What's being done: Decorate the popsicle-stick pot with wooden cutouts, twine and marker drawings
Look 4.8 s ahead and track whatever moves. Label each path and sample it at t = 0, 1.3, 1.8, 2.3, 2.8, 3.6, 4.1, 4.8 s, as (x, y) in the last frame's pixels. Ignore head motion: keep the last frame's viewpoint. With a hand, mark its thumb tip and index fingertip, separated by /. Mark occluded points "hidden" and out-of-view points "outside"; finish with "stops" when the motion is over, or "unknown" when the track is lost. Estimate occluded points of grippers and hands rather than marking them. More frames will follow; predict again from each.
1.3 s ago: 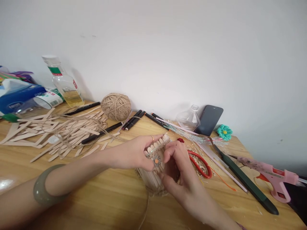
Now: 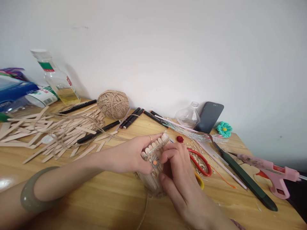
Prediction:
popsicle-stick pot: (154, 166) (161, 132) (154, 136) (158, 141) (160, 140) (157, 147) (161, 150) (164, 155)
strand of jute twine: (145, 211) (163, 165) (166, 184) (164, 192) (163, 193) (164, 199) stops
left hand: (152, 172)/(168, 157) (164, 151)/(152, 121) (160, 161)/(149, 137) (166, 159)/(147, 140) (164, 158)/(148, 139) (154, 137)/(140, 121) (161, 145)/(151, 122) (154, 136)/(157, 129)
right hand: (167, 170)/(161, 169) (176, 160)/(173, 162) (173, 159)/(169, 162) (171, 163)/(167, 172) (172, 164)/(168, 174) (204, 152)/(200, 151) (170, 169)/(166, 173) (205, 147)/(211, 154)

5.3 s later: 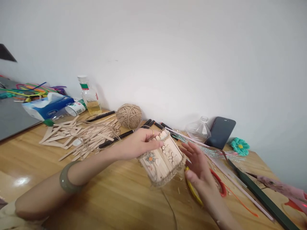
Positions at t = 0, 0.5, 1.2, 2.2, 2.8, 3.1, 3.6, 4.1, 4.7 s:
popsicle-stick pot: (162, 158) (155, 179) (165, 187) (167, 197) (165, 198) (165, 198) (166, 194) (164, 197) (163, 197)
strand of jute twine: (171, 208) (171, 208) (160, 227) (159, 225) (158, 226) (158, 225) (157, 221) (154, 222) (151, 218)
left hand: (166, 143)/(166, 149) (171, 170)/(163, 173) (137, 226)/outside outside outside outside outside outside (138, 228)/outside
right hand: (187, 168)/(189, 144) (156, 199)/(167, 161) (155, 214)/(190, 187) (158, 225)/(191, 204) (158, 226)/(187, 203) (158, 226)/(186, 204) (155, 225)/(188, 200) (155, 228)/(190, 198) outside/(190, 203)

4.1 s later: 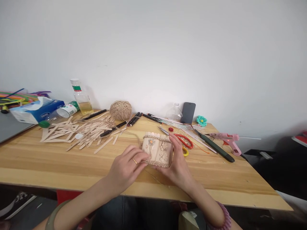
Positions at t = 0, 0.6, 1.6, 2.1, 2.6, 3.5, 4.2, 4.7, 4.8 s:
red and yellow scissors: (181, 141) (181, 141) (181, 141) (175, 140) (198, 168) (175, 190) (165, 185) stops
strand of jute twine: (153, 176) (152, 175) (157, 180) (156, 179) (149, 182) (145, 171) (143, 170) stops
left hand: (144, 160)/(149, 158) (144, 160)/(146, 160) (138, 164)/(144, 167) (138, 166)/(145, 165) (140, 174)/(145, 174) (139, 170)/(139, 171) (139, 168)/(140, 172) stops
right hand: (154, 162)/(169, 136) (153, 164)/(168, 137) (203, 148)/(200, 146) (175, 145)/(177, 140) (186, 166)/(191, 165) (178, 197)/(188, 199) (169, 192)/(177, 195) stops

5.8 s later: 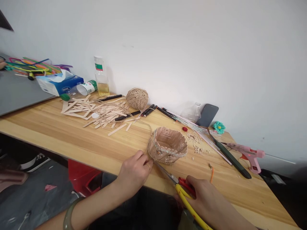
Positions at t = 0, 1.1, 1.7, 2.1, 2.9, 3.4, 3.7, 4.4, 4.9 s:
popsicle-stick pot: (168, 146) (168, 146) (169, 141) (176, 143) (177, 139) (173, 138) (169, 137) (168, 136) (177, 131)
red and yellow scissors: (179, 185) (210, 178) (205, 161) (211, 167) stops
strand of jute twine: (154, 163) (159, 179) stops
left hand: (150, 162)/(149, 166) (150, 153)/(163, 138) (160, 142)/(159, 140) (167, 150)/(164, 145) (174, 158)/(172, 144) (173, 151)/(166, 142) (173, 152)/(164, 139) (174, 153)/(159, 133) (167, 144)/(167, 124)
right hand: (179, 191)/(187, 196) (214, 188)/(212, 179) (214, 163)/(209, 160) (187, 172)/(189, 166) (193, 169)/(199, 166) (190, 165)/(195, 168) (187, 163)/(192, 164) (184, 162)/(188, 163) (189, 153)/(196, 154)

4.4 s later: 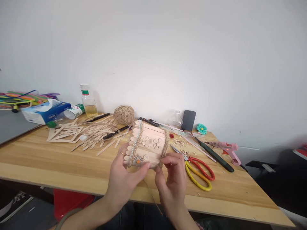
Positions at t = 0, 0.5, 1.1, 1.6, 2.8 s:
popsicle-stick pot: (147, 145) (155, 139) (162, 136) (157, 144) (165, 137)
left hand: (150, 159)/(139, 144) (144, 152)/(143, 135) (157, 153)/(154, 128) (147, 159)/(151, 129) (153, 142)/(157, 126)
right hand: (161, 166)/(161, 165) (164, 157)/(169, 156) (163, 153)/(168, 152) (184, 162)/(183, 158) (224, 152)/(231, 154)

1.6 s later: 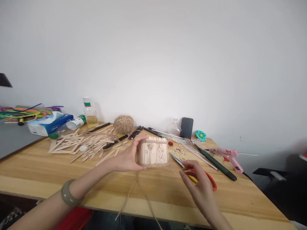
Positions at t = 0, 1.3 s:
popsicle-stick pot: (153, 152) (161, 145)
left hand: (145, 168)/(148, 137) (151, 151)/(154, 134)
right hand: (181, 170)/(181, 166) (224, 159)/(231, 161)

